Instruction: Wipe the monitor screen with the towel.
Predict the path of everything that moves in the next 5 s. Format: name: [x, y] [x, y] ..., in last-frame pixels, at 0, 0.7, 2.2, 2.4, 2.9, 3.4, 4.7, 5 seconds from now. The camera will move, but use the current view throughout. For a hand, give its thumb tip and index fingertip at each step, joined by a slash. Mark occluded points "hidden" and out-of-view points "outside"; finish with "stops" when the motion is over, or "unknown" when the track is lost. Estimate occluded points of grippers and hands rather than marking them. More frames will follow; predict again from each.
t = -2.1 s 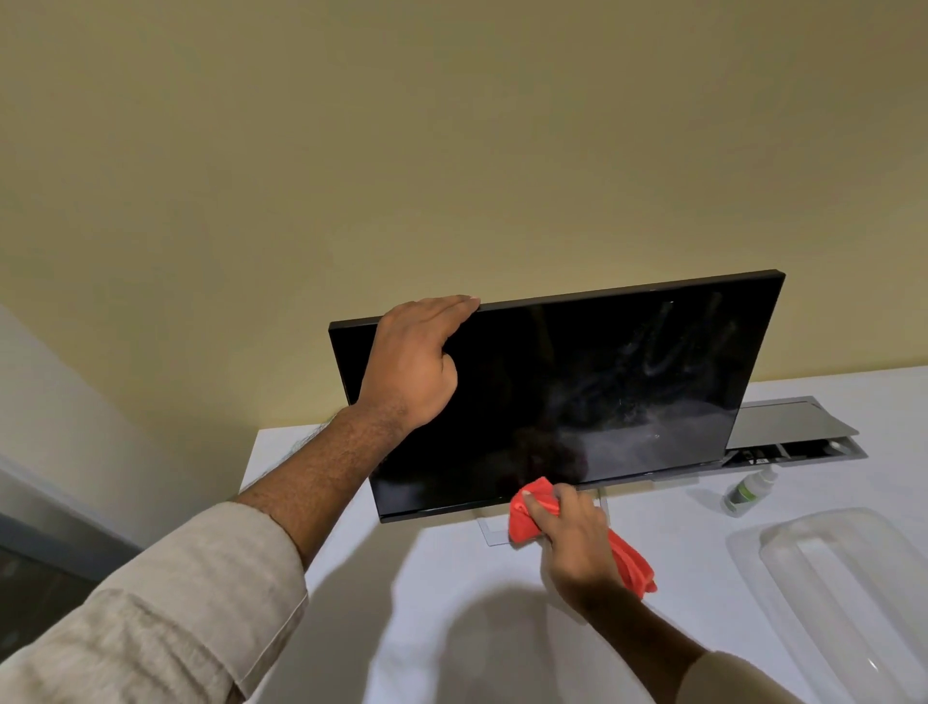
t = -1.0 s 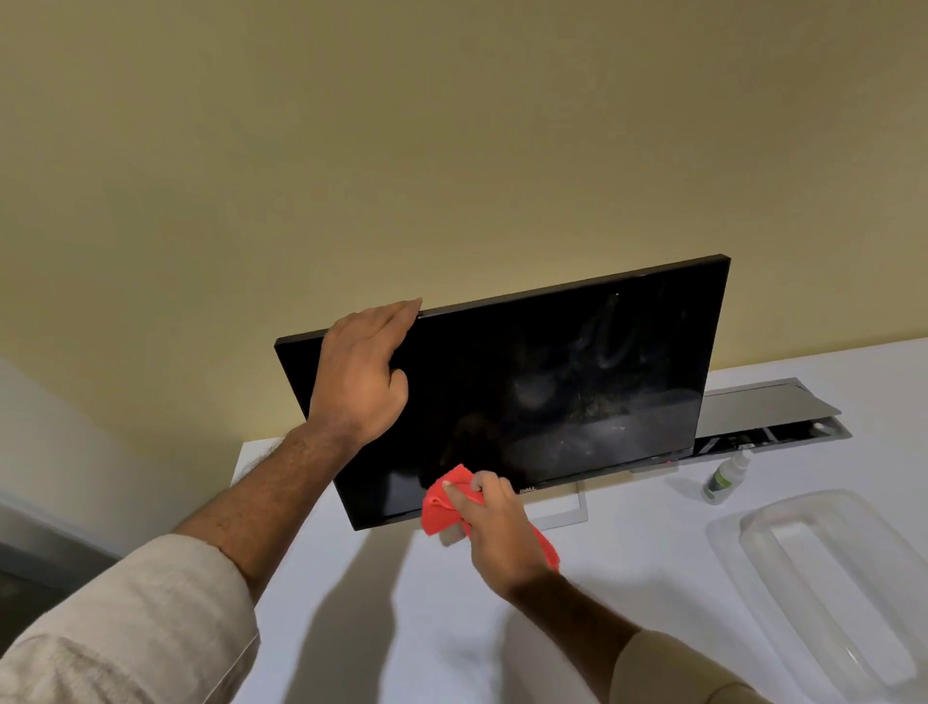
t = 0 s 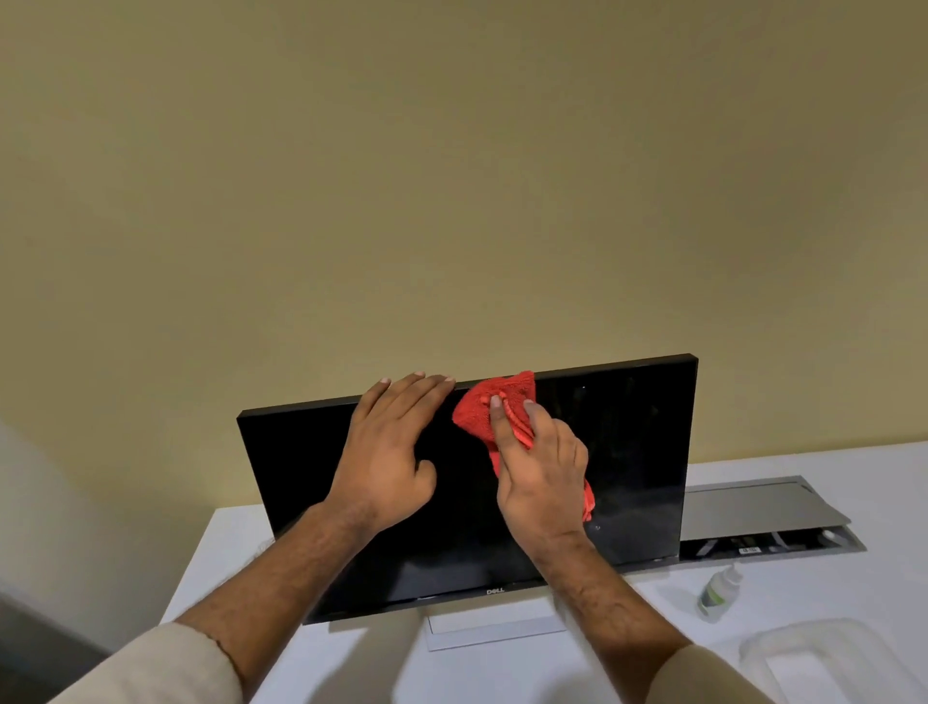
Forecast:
red towel: [510, 421] [526, 431] [506, 462] [481, 549] [575, 589] [528, 605] [430, 616] [474, 610]
left hand: [417, 468]/[449, 381] [413, 464]/[446, 381] [423, 458]/[450, 382] [431, 447]/[450, 383] [455, 421]/[449, 384] [461, 427]/[450, 381] [453, 420]/[447, 380] [452, 421]/[448, 380]
right hand: [506, 445]/[502, 396] [510, 450]/[507, 401] [502, 489]/[483, 438] [462, 574]/[420, 542] [581, 639]/[529, 588] [532, 631]/[484, 592] [442, 642]/[410, 604] [496, 649]/[450, 595]

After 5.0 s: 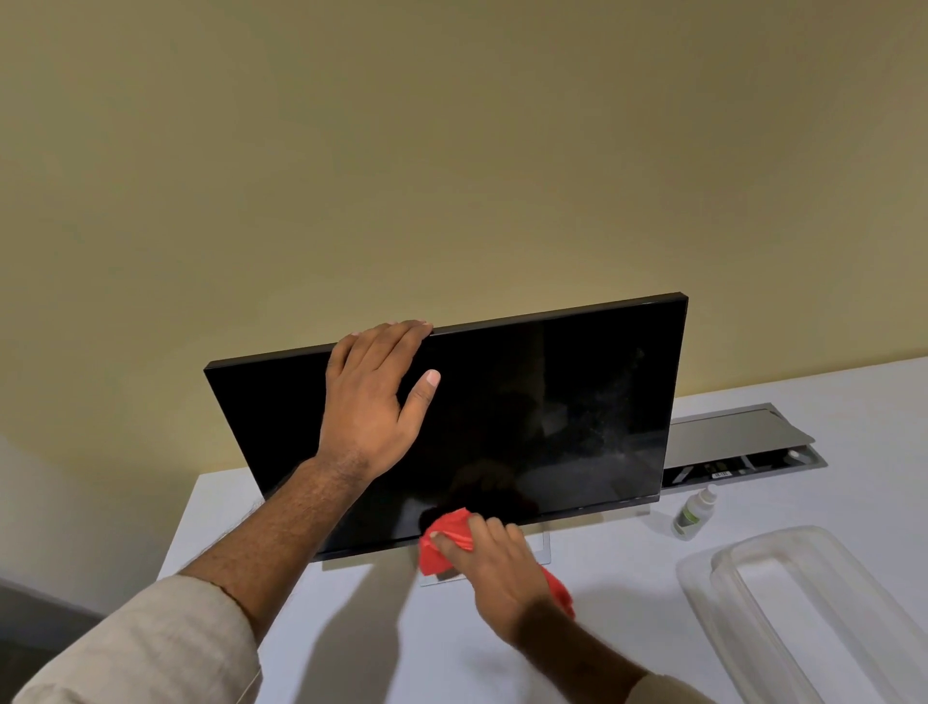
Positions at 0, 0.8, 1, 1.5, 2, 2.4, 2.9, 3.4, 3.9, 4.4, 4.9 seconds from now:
red towel: [464, 549] [511, 416] [543, 395] [585, 357] [647, 331] [585, 447] [604, 360] [530, 481] [528, 444] [543, 465] [624, 426]
left hand: [430, 366]/[424, 325] [462, 399]/[469, 318] [451, 410]/[470, 318] [449, 410]/[470, 316] [446, 415]/[471, 318] stops
right hand: [487, 582]/[440, 537] [486, 425]/[478, 384] [537, 409]/[528, 363] [551, 363]/[569, 321] [634, 340]/[671, 281] [565, 450]/[549, 413] [605, 368]/[612, 318] [513, 495]/[465, 466] [493, 458]/[458, 422] [555, 482]/[529, 430] [650, 404]/[654, 388]

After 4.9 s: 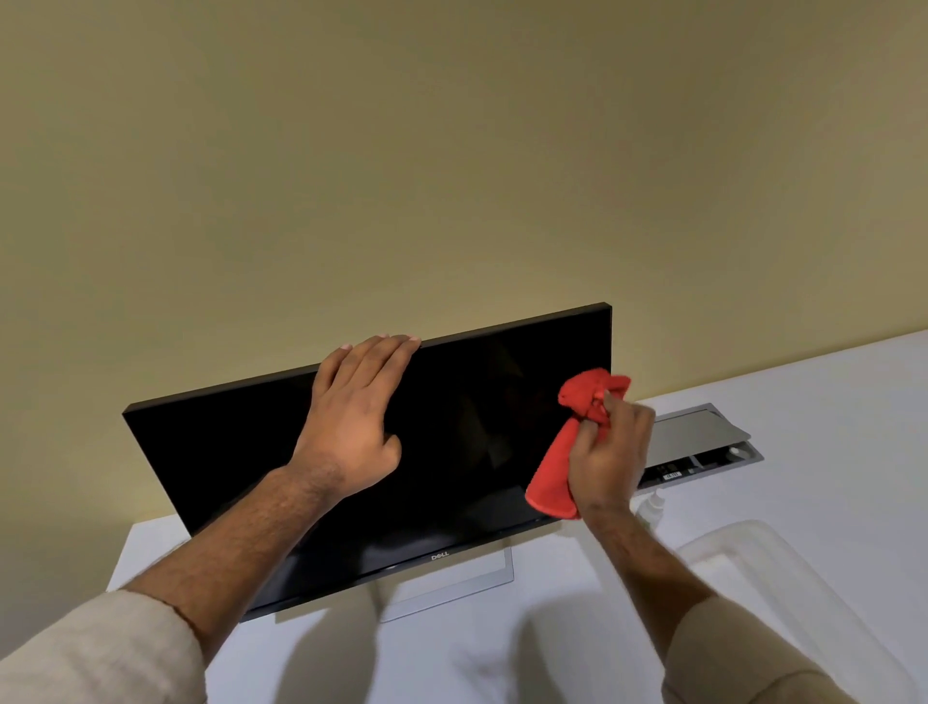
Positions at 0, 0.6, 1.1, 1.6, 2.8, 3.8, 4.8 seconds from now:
red towel: [571, 438] [593, 389] [589, 487] [577, 526] [576, 536] [401, 605] [441, 596]
left hand: [387, 445]/[412, 341] [383, 446]/[410, 343] [386, 445]/[412, 343] [385, 449]/[413, 344] [386, 445]/[413, 342] [385, 447]/[411, 343] [257, 473]/[259, 371]
right hand: [594, 416]/[597, 399] [604, 364]/[625, 333] [613, 459]/[616, 440] [598, 495]/[624, 491] [603, 496]/[622, 513] [420, 557]/[433, 553] [466, 550]/[475, 550]

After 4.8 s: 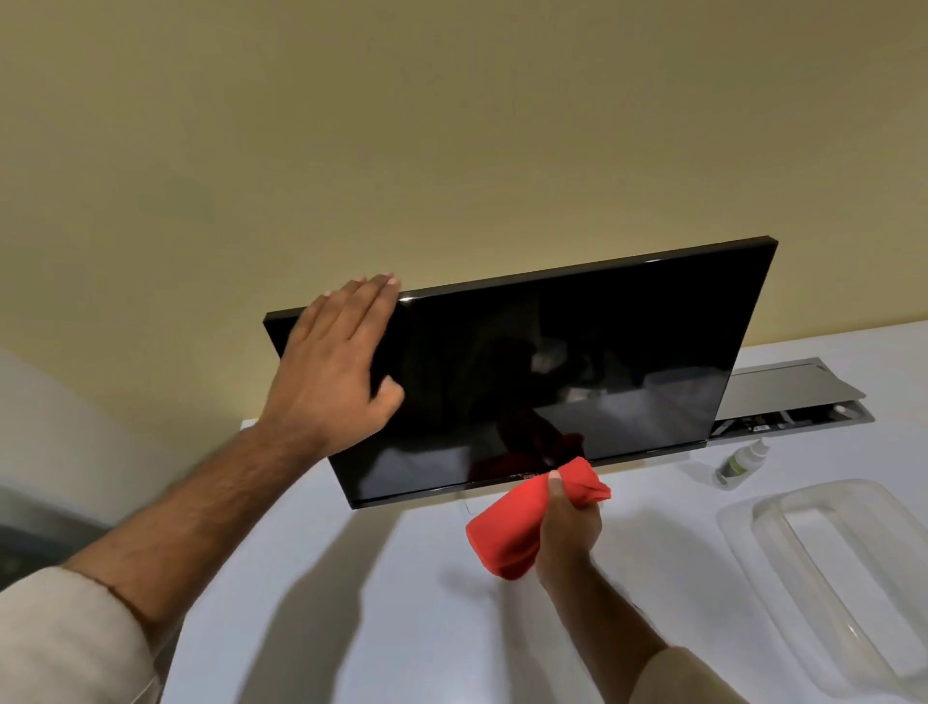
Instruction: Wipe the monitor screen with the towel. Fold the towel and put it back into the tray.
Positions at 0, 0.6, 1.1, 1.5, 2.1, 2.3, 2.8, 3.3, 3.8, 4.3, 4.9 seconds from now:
red towel: [529, 512] [548, 511] [522, 526] [453, 532] [441, 537] [394, 547] [383, 539] [427, 542] [468, 581] [561, 604] [641, 569]
left hand: [387, 380]/[389, 281] [333, 400]/[336, 296] [327, 405]/[332, 298] [321, 406]/[331, 298] [320, 406]/[328, 299] [321, 405]/[328, 301] [325, 400]/[334, 295] [437, 581]/[423, 482] [435, 506]/[503, 516] [572, 519]/[578, 528] [608, 525]/[619, 512]
right hand: [557, 474]/[563, 475] [575, 496]/[574, 484] [527, 516]/[540, 481] [442, 527]/[430, 504] [426, 533]/[410, 510] [370, 549]/[360, 509] [405, 511]/[377, 465] [426, 491]/[481, 432] [513, 529]/[500, 507] [576, 610]/[541, 507] [669, 580]/[661, 501]

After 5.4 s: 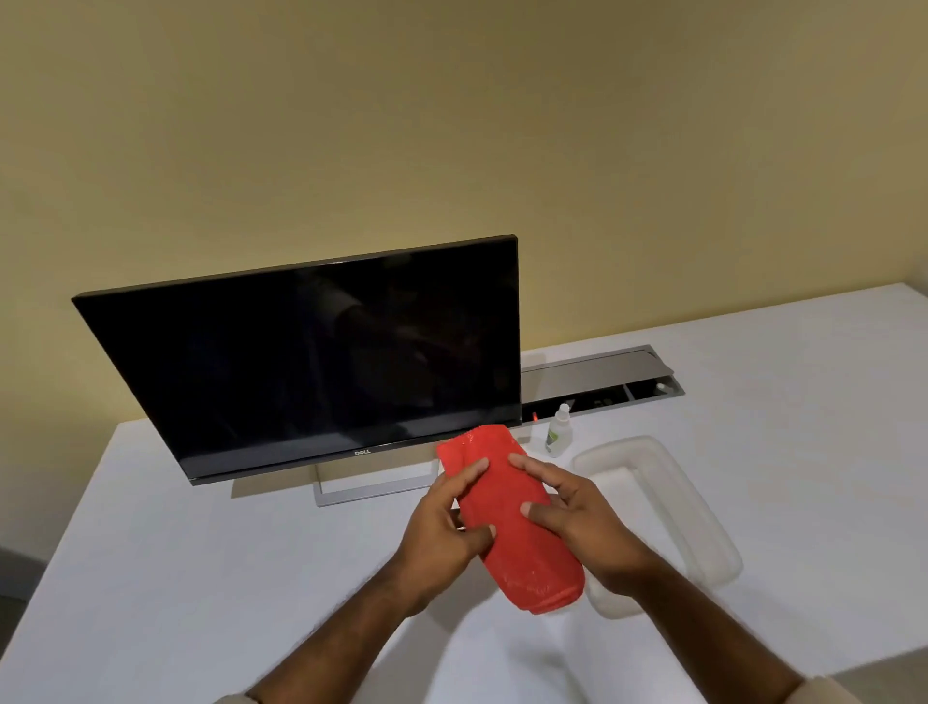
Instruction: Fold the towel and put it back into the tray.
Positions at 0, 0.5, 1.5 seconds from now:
red towel: [510, 518] [627, 516] [629, 529]
left hand: [494, 530]/[489, 458] [619, 521]/[582, 454] [506, 560]/[485, 514]
right hand: [521, 504]/[508, 454] [649, 529]/[617, 458] [648, 577]/[626, 477]

